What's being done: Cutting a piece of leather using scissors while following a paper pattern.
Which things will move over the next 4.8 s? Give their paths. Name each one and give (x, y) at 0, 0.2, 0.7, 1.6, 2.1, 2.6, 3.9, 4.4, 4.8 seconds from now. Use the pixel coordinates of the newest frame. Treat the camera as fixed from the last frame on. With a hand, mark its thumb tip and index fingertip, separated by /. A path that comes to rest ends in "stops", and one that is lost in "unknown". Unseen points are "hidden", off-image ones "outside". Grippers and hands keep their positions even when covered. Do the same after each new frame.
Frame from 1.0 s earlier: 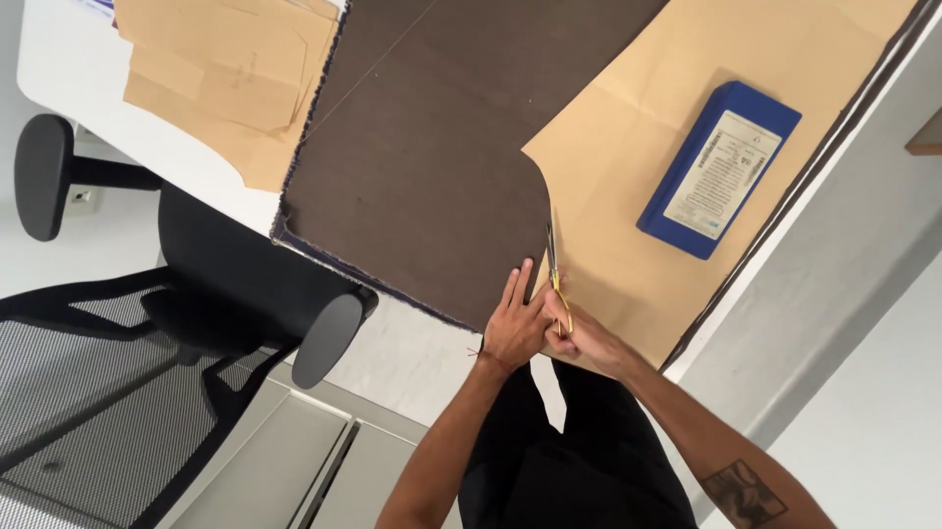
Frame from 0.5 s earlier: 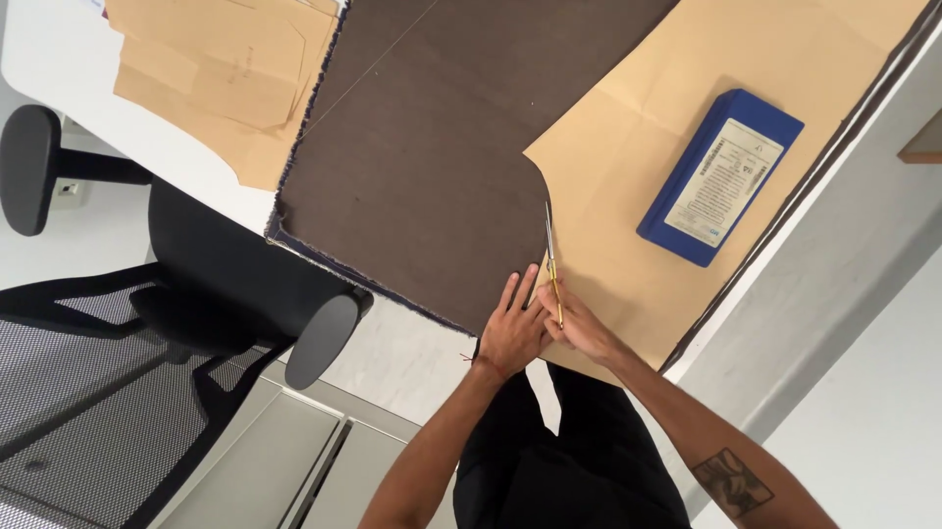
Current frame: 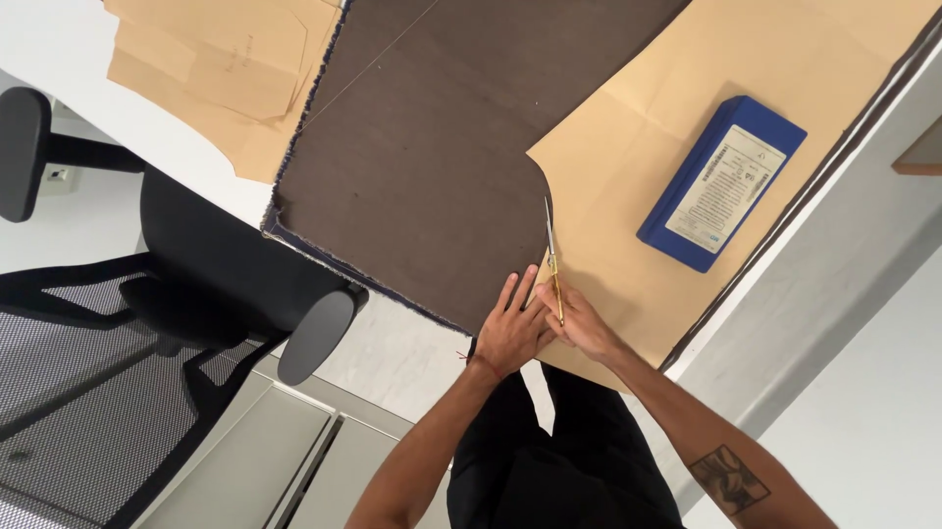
gold-handled scissors: (553, 260) (554, 255) (555, 249) (556, 235) (558, 225) (559, 217) (564, 197) (558, 188) (551, 181)
right hand: (543, 285)/(541, 303) (545, 279)/(544, 301) (550, 273)/(553, 300) (553, 261)/(561, 283) (555, 254)/(567, 274) (557, 243)/(573, 260) (567, 228)/(591, 232) (563, 220)/(589, 222) (558, 208)/(586, 213)

